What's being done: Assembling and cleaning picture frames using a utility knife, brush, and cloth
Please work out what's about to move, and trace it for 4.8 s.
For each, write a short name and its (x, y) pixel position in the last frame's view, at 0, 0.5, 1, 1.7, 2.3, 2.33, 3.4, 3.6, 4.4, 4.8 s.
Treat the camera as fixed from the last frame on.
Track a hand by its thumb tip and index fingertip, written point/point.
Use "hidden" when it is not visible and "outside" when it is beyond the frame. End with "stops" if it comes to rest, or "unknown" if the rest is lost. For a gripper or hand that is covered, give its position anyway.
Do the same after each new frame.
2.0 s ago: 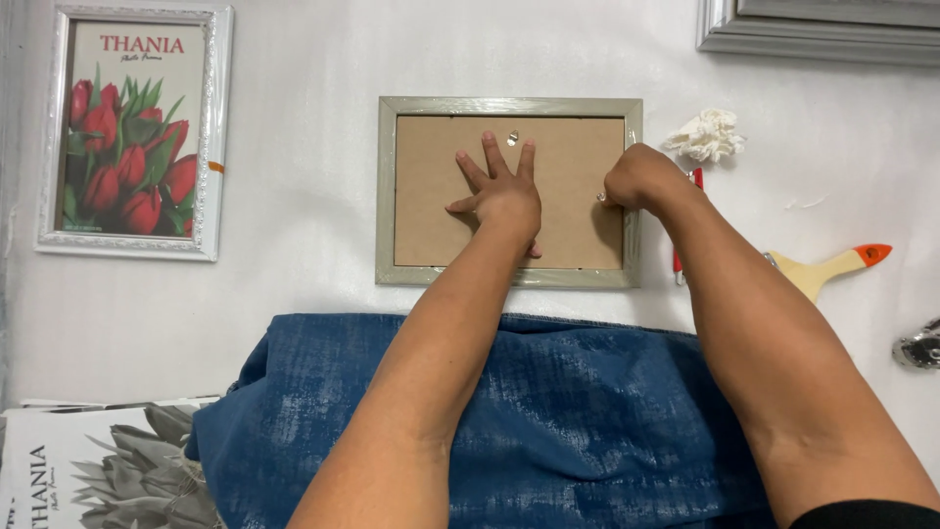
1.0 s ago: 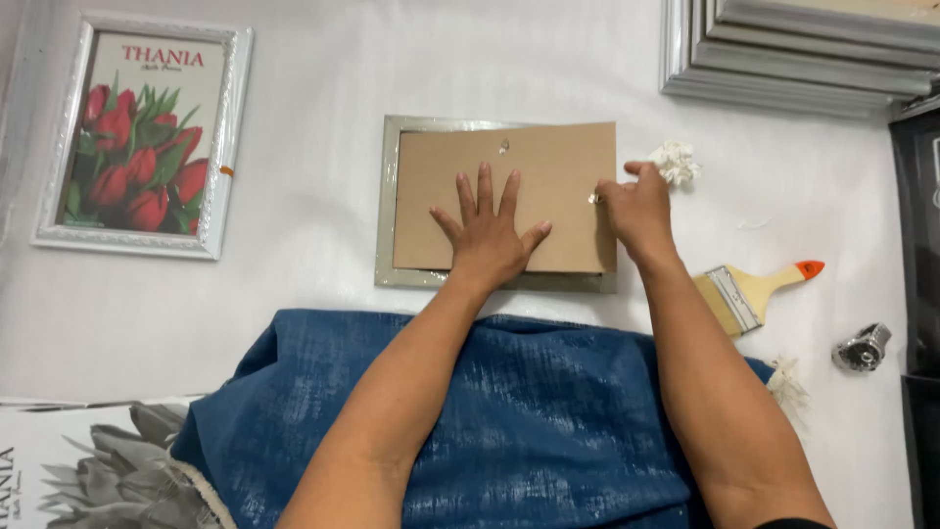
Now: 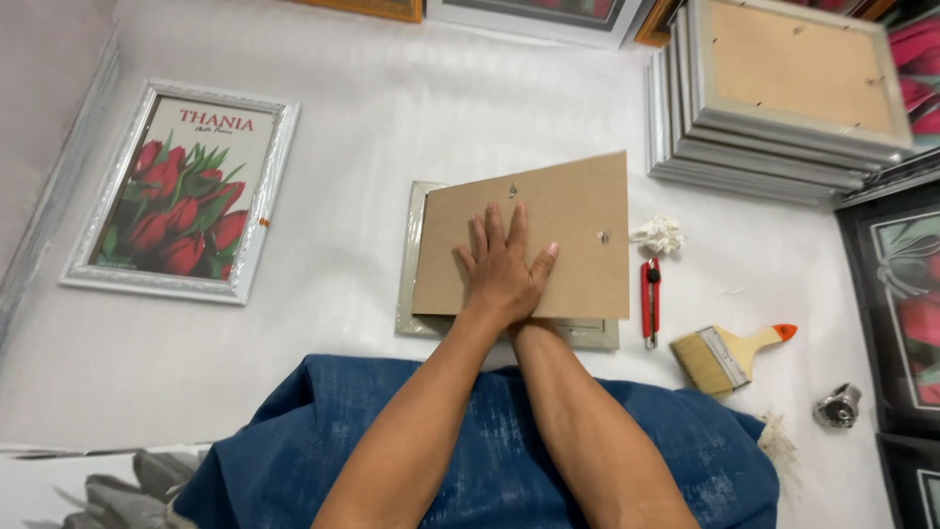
brown backing board with metal hangers: (521, 242) (573, 290) (557, 258) (554, 207) (653, 374) (657, 381) outside outside outside outside
left hand: (560, 244)/(526, 205) (594, 282)/(560, 231) (460, 254)/(480, 233) (400, 185)/(424, 191) (517, 377)/(519, 342) (525, 379)/(525, 353) outside outside outside outside
right hand: (613, 219)/(570, 184) (574, 246)/(574, 202) (569, 232)/(620, 198) (691, 240)/(696, 219) (845, 493)/(828, 464) (841, 504)/(832, 469) outside outside outside outside

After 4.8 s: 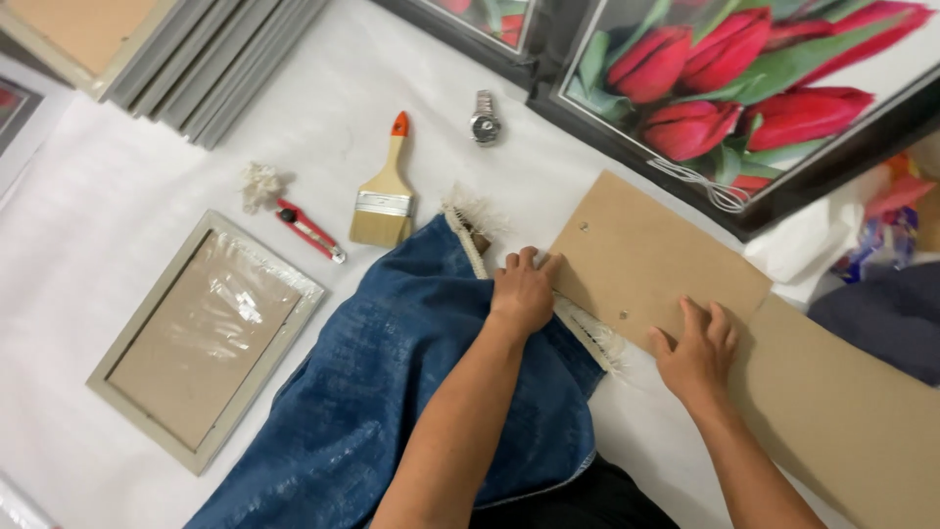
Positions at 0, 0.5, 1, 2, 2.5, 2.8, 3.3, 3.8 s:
brown backing board with metal hangers: (654, 264) (621, 238) stops
gray-green picture frame: (207, 339) (207, 339) (207, 339) (166, 316) (158, 279) (221, 334) (212, 340) (211, 334)
clear plastic film: (213, 331) (213, 331) (213, 331) (142, 330) (133, 293) (206, 343) (203, 344) (191, 340)
thin tan cardboard sheet: (206, 339) (206, 339) (206, 339) (89, 343) (57, 328) (143, 370) (125, 381) (94, 398)
left hand: (544, 292)/(555, 263) (373, 238)/(363, 213) (125, 372)/(106, 357) (92, 313)/(37, 323) (130, 378)/(165, 374) (219, 384)/(259, 379) (204, 398)/(254, 404) (174, 421)/(152, 446)
right hand: (651, 334)/(683, 303) (490, 229)/(491, 201) (127, 363)/(136, 318) (131, 328)/(170, 323) (11, 273)/(37, 240) (126, 337)/(134, 301) (136, 323)/(128, 284) (280, 286)/(308, 261)

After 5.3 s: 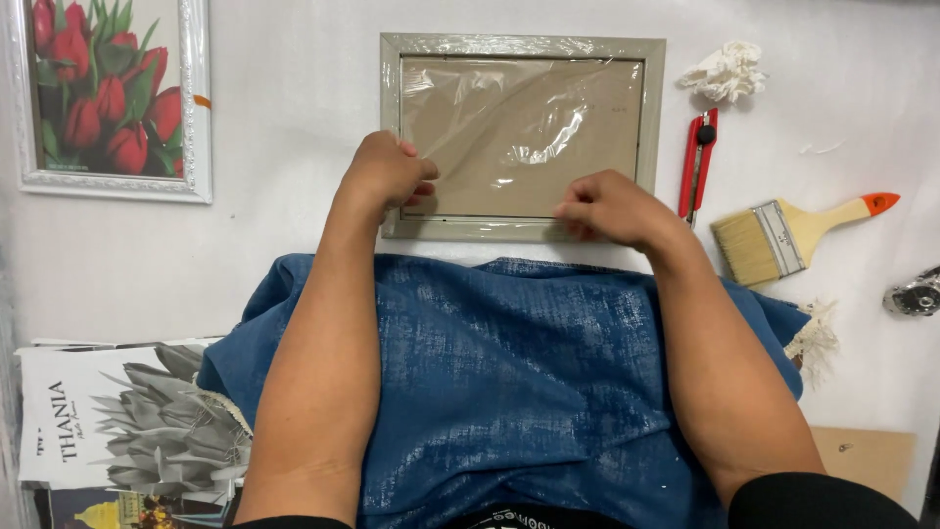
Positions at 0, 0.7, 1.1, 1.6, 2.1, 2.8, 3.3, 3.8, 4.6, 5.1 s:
gray-green picture frame: (519, 138) (519, 138) (519, 138) (519, 138) (519, 138) (519, 138) (519, 138) (528, 107) (528, 114) (537, 206)
clear plastic film: (514, 135) (525, 129) (522, 123) (517, 112) (524, 87) outside outside outside stops
thin tan cardboard sheet: (520, 138) (520, 138) (520, 138) (520, 138) (520, 138) (520, 138) (520, 138) (520, 138) (520, 138) (526, 116)
left hand: (427, 174)/(415, 168) (426, 176)/(406, 160) (424, 158)/(388, 131) (414, 127)/(398, 115) (397, 101)/(380, 80) unknown
right hand: (562, 214)/(562, 222) (585, 177)/(605, 158) (672, 147)/(671, 149) (613, 142)/(609, 151) (708, 107)/(695, 115) outside unknown

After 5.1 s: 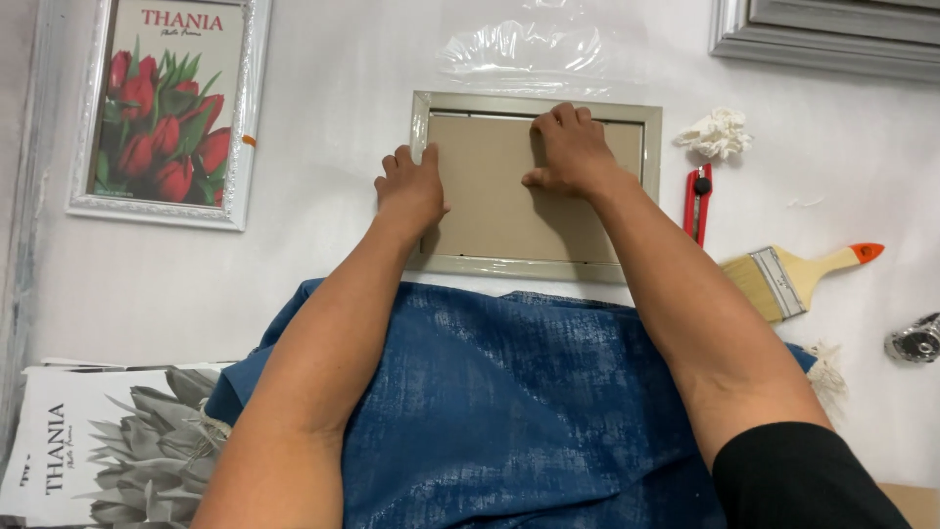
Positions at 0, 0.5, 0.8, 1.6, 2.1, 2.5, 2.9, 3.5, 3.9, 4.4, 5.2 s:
thin tan cardboard sheet: (532, 188) (530, 190) (538, 182) (556, 175) (576, 168) (596, 132) (589, 150) (642, 219) (739, 333) (852, 490) outside
left hand: (441, 207)/(428, 150) (446, 207)/(429, 150) (442, 165)/(432, 151) (451, 149)/(440, 140) (441, 138)/(441, 147) (448, 126)/(450, 141) (439, 117)/(442, 146) (494, 200)/(497, 188) (554, 288)/(557, 275) (711, 408)/(710, 392) outside
right hand: (530, 179)/(539, 129) (522, 172)/(527, 117) (556, 142)/(554, 113) (671, 183)/(678, 178) (710, 169)/(712, 165) (726, 165)/(725, 156) (725, 157)/(723, 170) (803, 225)/(798, 240) (896, 503)/(857, 423) outside outside

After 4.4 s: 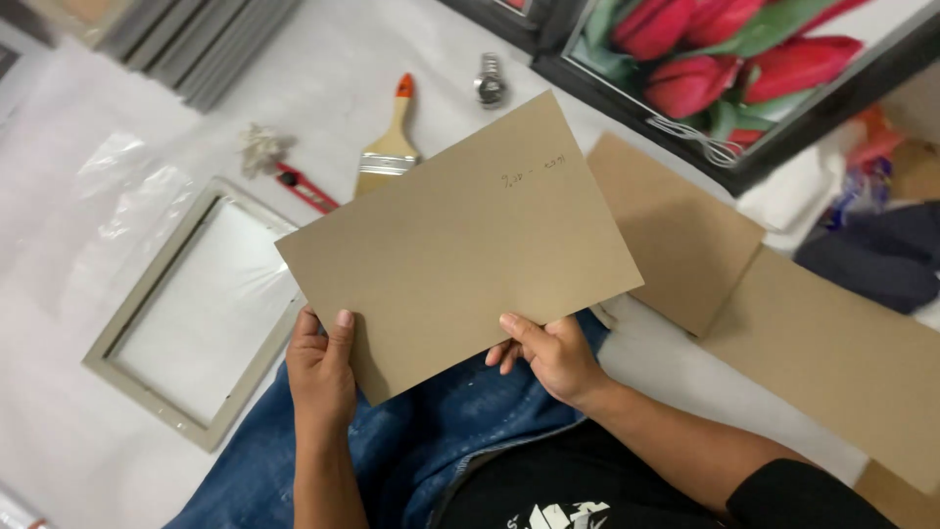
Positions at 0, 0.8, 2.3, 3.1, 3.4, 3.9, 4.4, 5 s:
thin tan cardboard sheet: (463, 247) outside (770, 322) (770, 322) (770, 322) (770, 322) (770, 322) hidden
wide paintbrush with orange tip: (391, 147) (391, 147) (391, 147) (391, 147) (391, 147) (391, 147) (394, 171) (77, 279)
left hand: (343, 315)/(343, 302) (705, 324)/(689, 301) (538, 244)/(534, 224) (46, 407)/(65, 389) (19, 415)/(41, 399) (284, 244)/(284, 236) (377, 193)/(354, 187) (57, 321)/(75, 313)
right hand: (507, 317)/(494, 308) (876, 411)/(870, 416) (592, 218)/(585, 207) (121, 313)/(130, 311) (169, 289)/(184, 270) (377, 167)/(392, 154) (386, 184)/(397, 167) (88, 324)/(44, 261)

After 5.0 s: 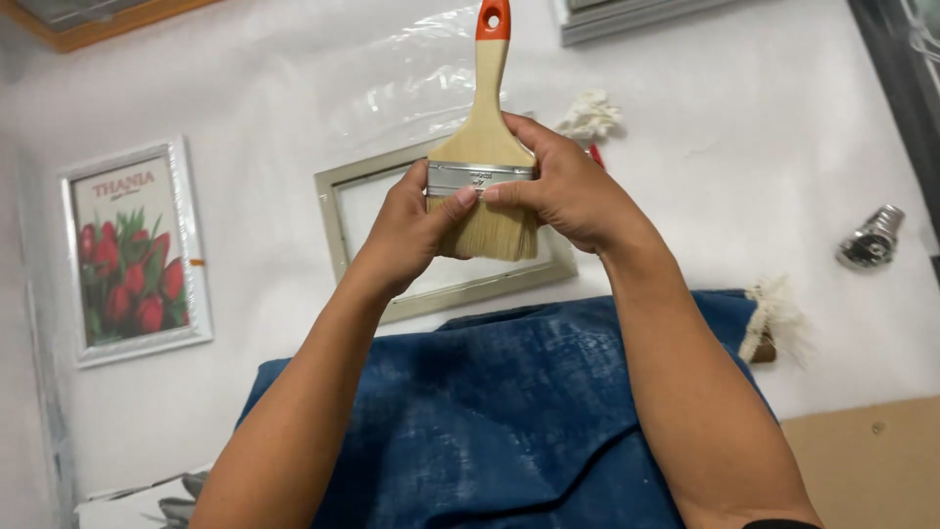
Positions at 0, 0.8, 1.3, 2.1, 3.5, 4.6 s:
wide paintbrush with orange tip: (483, 150) (449, 190) (553, 136) (318, 190) (339, 237) (527, 188)
left hand: (478, 185)/(465, 175) (387, 189)/(392, 195) (330, 240)/(315, 239) (325, 258)/(318, 251) (326, 262)/(331, 250) (329, 260)/(326, 248)
right hand: (490, 202)/(492, 126) (442, 183)/(441, 163) (531, 127)/(542, 97) (298, 178)/(306, 153) (305, 238)/(320, 203) (521, 214)/(509, 192)

